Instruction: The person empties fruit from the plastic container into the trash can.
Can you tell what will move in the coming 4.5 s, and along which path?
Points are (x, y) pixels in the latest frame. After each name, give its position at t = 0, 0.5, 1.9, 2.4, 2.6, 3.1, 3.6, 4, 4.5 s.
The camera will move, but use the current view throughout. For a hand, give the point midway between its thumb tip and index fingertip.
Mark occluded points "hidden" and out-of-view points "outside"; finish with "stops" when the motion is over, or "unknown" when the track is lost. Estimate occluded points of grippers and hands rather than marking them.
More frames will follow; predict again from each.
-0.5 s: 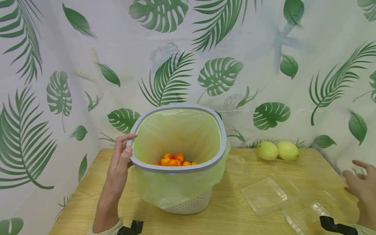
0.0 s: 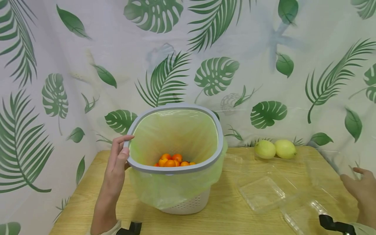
empty clear plastic container: (331, 172) (318, 172) stops
clear plastic fruit tray: (275, 155) (275, 155) (275, 155) (274, 156) (274, 156) (273, 157) (271, 154) (276, 149) (276, 137)
yellow-green pear with long stem: (265, 149) (265, 149) (265, 149) (264, 151) (264, 151) (263, 153) (260, 148) (265, 143) (264, 131)
round yellow-green pear: (285, 149) (285, 149) (285, 149) (284, 151) (283, 152) (283, 153) (282, 152) (288, 147) (289, 136)
right hand: (344, 168) (329, 153) unknown

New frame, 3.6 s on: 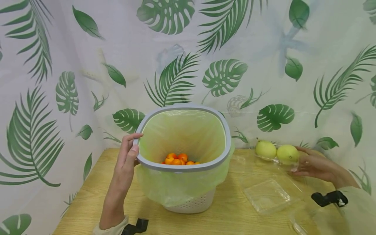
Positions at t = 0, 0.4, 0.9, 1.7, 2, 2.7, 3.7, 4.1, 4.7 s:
clear plastic fruit tray: (277, 157) (281, 152) (282, 140) (278, 123) (271, 119) (247, 111) (217, 106) (212, 104) (208, 111)
yellow-green pear with long stem: (266, 150) (270, 146) (270, 134) (263, 113) (255, 109) (226, 107) (196, 110) (193, 108) (189, 115)
round yellow-green pear: (287, 155) (294, 151) (296, 139) (293, 119) (287, 115) (260, 109) (227, 113) (221, 114) (213, 120)
right hand: (293, 152) (299, 147) (303, 135) (305, 119) (299, 115) (275, 107) (239, 113) (232, 117) (223, 127)

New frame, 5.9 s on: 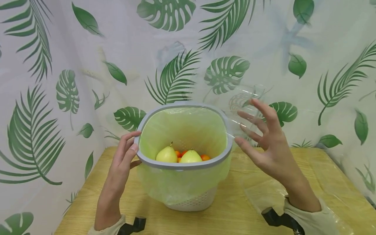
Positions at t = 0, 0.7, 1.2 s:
clear plastic fruit tray: (229, 110) (279, 110) (292, 125)
right hand: (247, 122) (309, 128) (307, 129)

